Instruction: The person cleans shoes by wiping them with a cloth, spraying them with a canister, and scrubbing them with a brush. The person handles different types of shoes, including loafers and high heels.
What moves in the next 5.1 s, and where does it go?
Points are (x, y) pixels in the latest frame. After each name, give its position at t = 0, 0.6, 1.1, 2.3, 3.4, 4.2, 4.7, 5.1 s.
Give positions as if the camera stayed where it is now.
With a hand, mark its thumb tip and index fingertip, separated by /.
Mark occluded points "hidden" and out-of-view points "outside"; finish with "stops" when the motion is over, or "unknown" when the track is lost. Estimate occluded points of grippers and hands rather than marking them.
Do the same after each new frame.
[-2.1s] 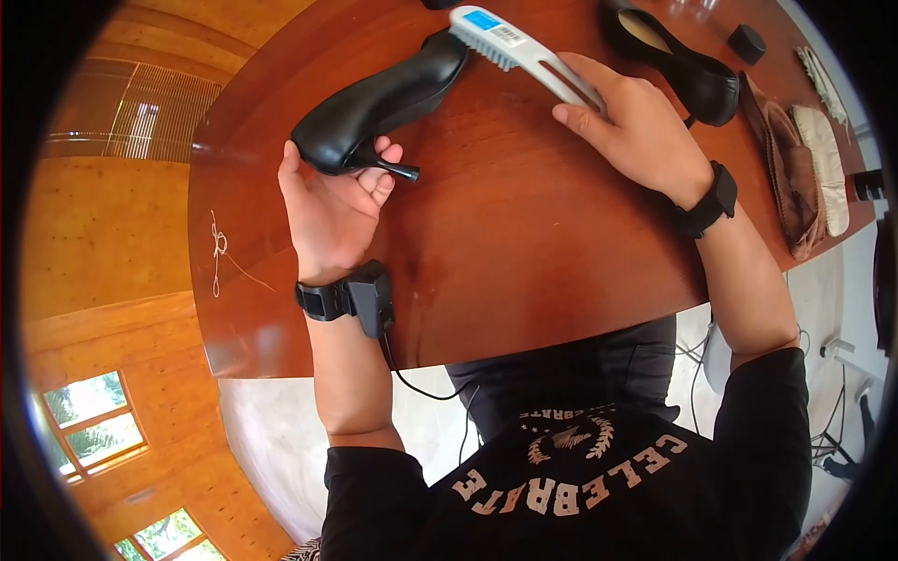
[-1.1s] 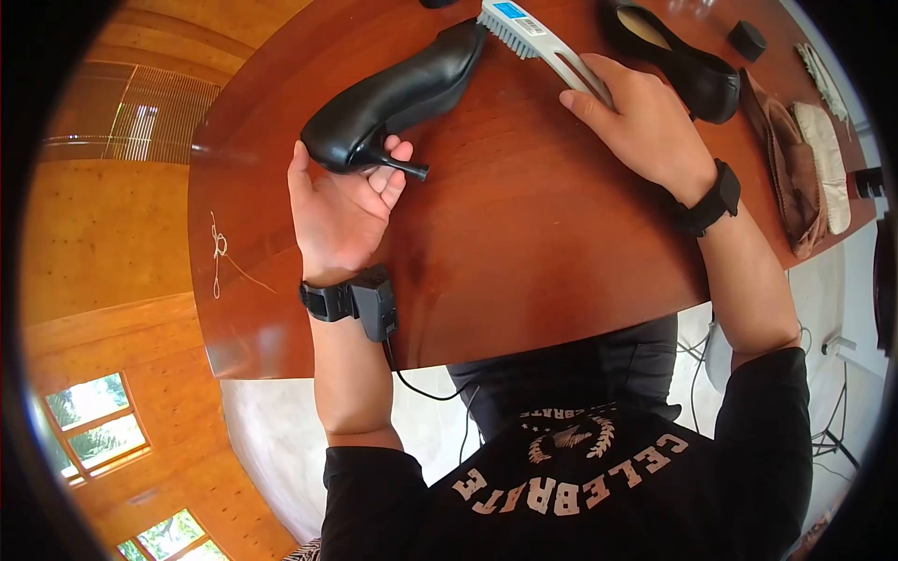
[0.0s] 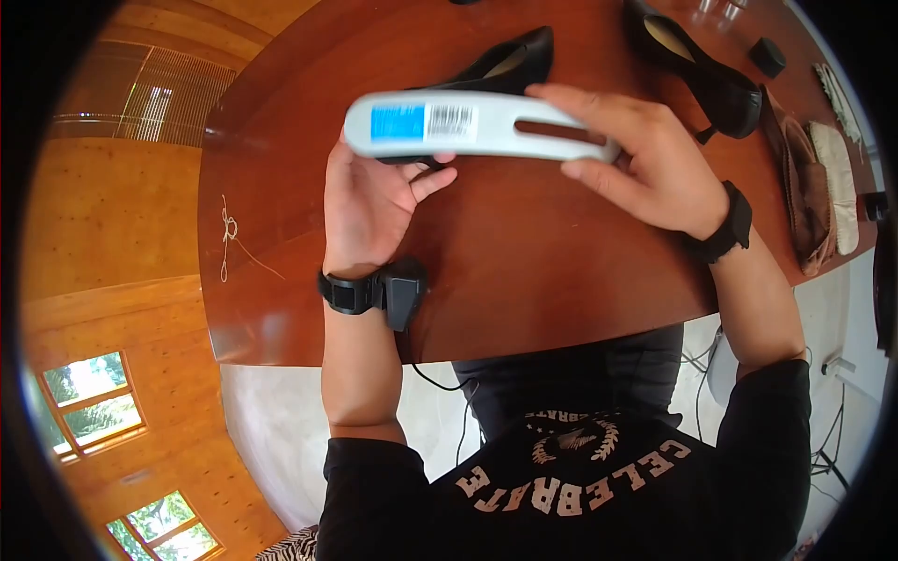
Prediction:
black high-heeled shoe: (484, 74) (419, 107) (456, 126) (460, 112) (434, 112) (430, 115) (420, 108) (405, 99)
white scrub brush with blue label: (477, 125) (531, 30) (534, 56) (566, 45) (573, 54) (547, 64) (561, 51) (556, 62)
left hand: (335, 126)/(409, 108) (444, 164)/(357, 90) (476, 210)/(382, 78) (464, 196)/(374, 78) (338, 133)/(368, 112) (334, 132)/(373, 114) (311, 129)/(384, 120) (303, 135)/(378, 118)
right hand: (576, 159)/(541, 91) (602, 94)/(590, 54) (589, 107)/(582, 61) (592, 88)/(605, 91) (595, 107)/(605, 97) stops

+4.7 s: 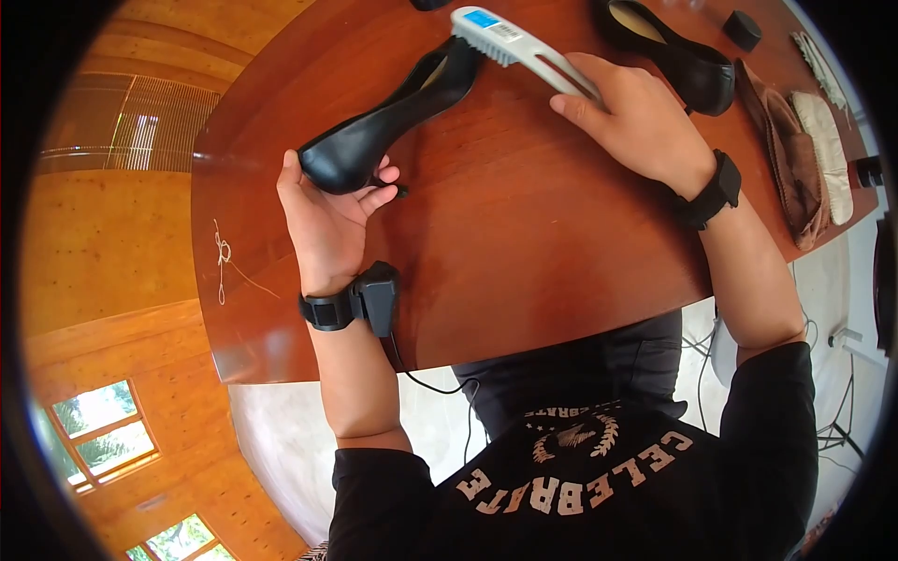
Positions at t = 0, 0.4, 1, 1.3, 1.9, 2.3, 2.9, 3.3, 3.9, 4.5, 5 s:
black high-heeled shoe: (389, 121) (374, 113) (376, 115) (376, 112) (363, 114) (353, 138) (418, 82) (388, 109) (389, 113) (404, 122) (404, 116)
white scrub brush with blue label: (522, 48) (518, 59) (490, 62) (514, 46) (479, 87) (453, 111) (441, 128) (487, 59) (529, 41) (526, 50) (512, 53)
left hand: (285, 152)/(356, 136) (280, 158)/(350, 135) (285, 158)/(351, 134) (287, 157)/(351, 133) (287, 159)/(349, 132) (291, 152)/(369, 122) (298, 142)/(387, 115) (297, 146)/(379, 119) (286, 149)/(372, 125) (294, 148)/(356, 132) (316, 152)/(329, 122)
right hand: (559, 102)/(572, 88) (559, 106)/(572, 88) (551, 104)/(549, 69) (555, 105)/(563, 80) (550, 133)/(554, 98) (536, 161)/(524, 113) (532, 164)/(518, 115) (548, 112)/(567, 102) (563, 93)/(593, 102) (563, 99)/(589, 102) (560, 100)/(582, 101)

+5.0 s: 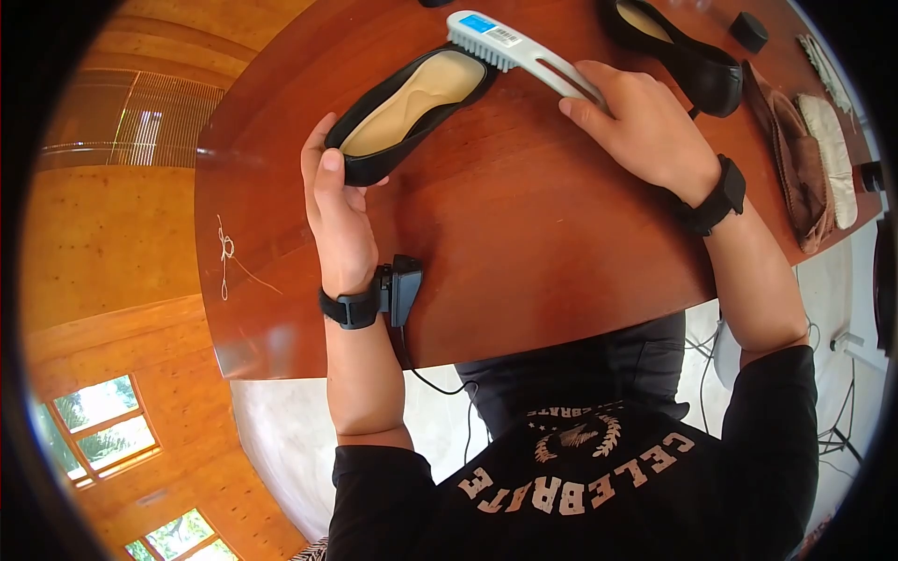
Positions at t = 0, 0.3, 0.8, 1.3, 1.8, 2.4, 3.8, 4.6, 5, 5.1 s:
black high-heeled shoe: (413, 112) (411, 106) (427, 115) (429, 126) (433, 128) (443, 139) (420, 175) (388, 147) (387, 99) (389, 96)
white scrub brush with blue label: (522, 50) (531, 45) (537, 37) (508, 46) (505, 51) (517, 43) (499, 99) (469, 81) (460, 127) (459, 126)
left hand: (323, 148)/(336, 117) (360, 155)/(321, 113) (423, 190)/(341, 102) (422, 214)/(362, 103) (439, 214)/(346, 97) (464, 227)/(359, 97) (460, 205)/(340, 103) (293, 160)/(372, 108) (272, 168)/(371, 111) (270, 169)/(367, 112)
right hand: (570, 98)/(591, 100) (574, 88)/(593, 87) (575, 78)/(583, 72) (561, 95)/(571, 91) (560, 98)/(567, 80) (571, 89)/(565, 46) (586, 130)/(564, 73) (562, 158)/(547, 91) (558, 162)/(524, 104) (558, 163)/(521, 110)

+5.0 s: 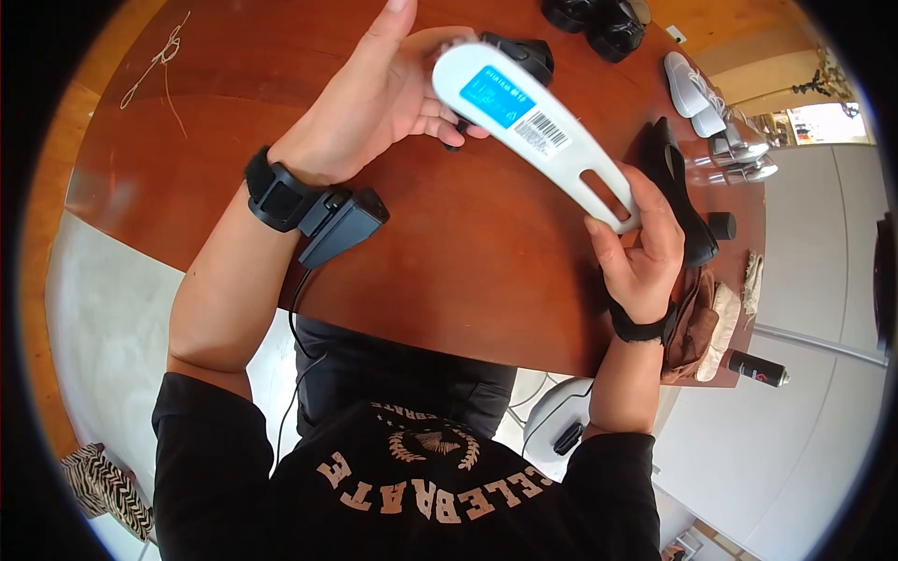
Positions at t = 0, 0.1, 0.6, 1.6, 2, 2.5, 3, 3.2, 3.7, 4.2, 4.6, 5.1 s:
black high-heeled shoe: (519, 58) (521, 58) (517, 70) (492, 34) (460, 73) (469, 59) (475, 58) (475, 58) (456, 51) (476, 66) stops
white scrub brush with blue label: (539, 132) (540, 130) (523, 144) (540, 126) (562, 101) (575, 95) (589, 99) (594, 106) (566, 113) (590, 107) (597, 113) (590, 105)
left hand: outside/(475, 47) outside/(468, 43) outside/(469, 44) outside/(476, 52) (412, 8)/(486, 72) (398, 11)/(477, 51) (394, 11)/(473, 47) (398, 13)/(474, 50) (390, 20)/(466, 44) (409, 6)/(485, 62) (413, 8)/(486, 70) (414, 7)/(483, 69)
right hand: (582, 219)/(610, 168) (582, 219)/(607, 170) (586, 228)/(610, 178) (584, 207)/(616, 163) (576, 198)/(597, 156) (591, 188)/(592, 176) (596, 184)/(597, 180) (588, 188)/(600, 187) (570, 199)/(591, 197) (586, 187)/(597, 192) stops

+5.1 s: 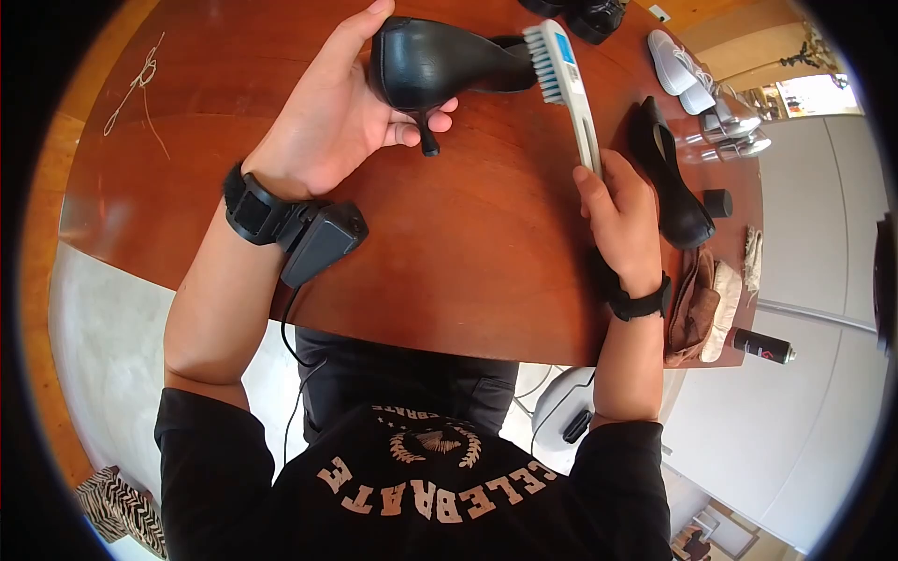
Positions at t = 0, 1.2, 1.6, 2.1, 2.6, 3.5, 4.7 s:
black high-heeled shoe: (446, 63) (447, 84) (460, 84) (471, 105) (481, 96) (464, 65) (461, 63)
white scrub brush with blue label: (570, 87) (552, 95) (568, 93) (579, 93) (585, 102) (561, 101) (548, 109)
left hand: (372, 5)/(451, 60) (403, 32)/(454, 79) (424, 50)/(455, 66) (429, 62)/(453, 72) (423, 43)/(460, 69) (399, 20)/(444, 62) (401, 20)/(447, 66)
right hand: (572, 173)/(585, 174) (565, 179)/(575, 174) (582, 171)/(590, 164) (595, 161)/(598, 156) (590, 164)/(598, 164) (583, 172)/(584, 172) (563, 187)/(579, 180)

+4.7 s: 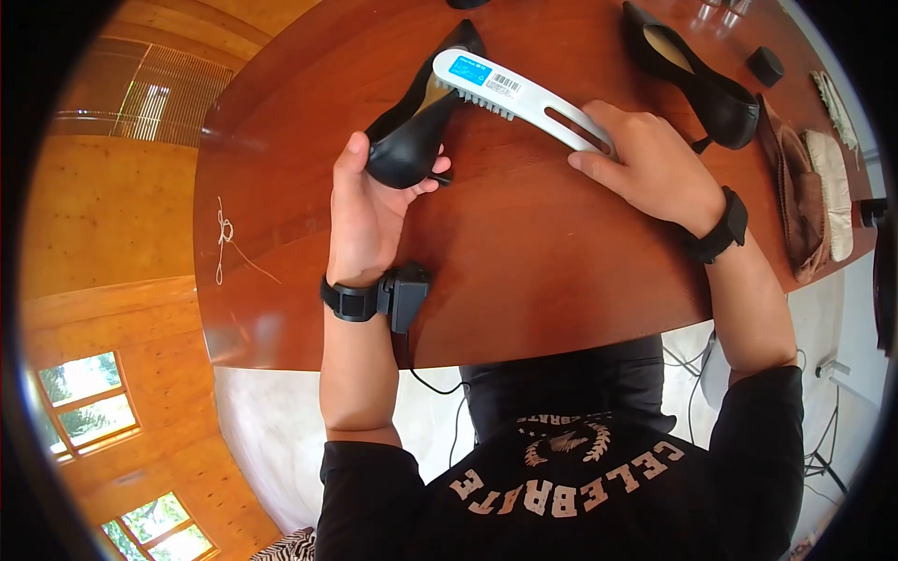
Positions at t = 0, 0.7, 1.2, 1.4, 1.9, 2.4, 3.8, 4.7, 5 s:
black high-heeled shoe: (420, 118) (426, 116) (433, 113) (429, 117) (439, 118) (437, 115) (431, 117) (440, 113) (440, 114)
white scrub brush with blue label: (521, 97) (530, 77) (549, 64) (515, 91) (540, 71) (540, 72) (523, 92) (561, 60) (564, 56)
left hand: (345, 131)/(418, 123) (327, 134)/(422, 113) (331, 131)/(420, 110) (328, 131)/(423, 111) stops
right hand: (579, 158)/(597, 139) (582, 148)/(601, 129) (587, 133)/(613, 123) (578, 164)/(595, 140) (584, 146)/(607, 130) (588, 144)/(607, 128) (585, 155)/(601, 135) (589, 127)/(608, 110) (591, 119)/(602, 93)

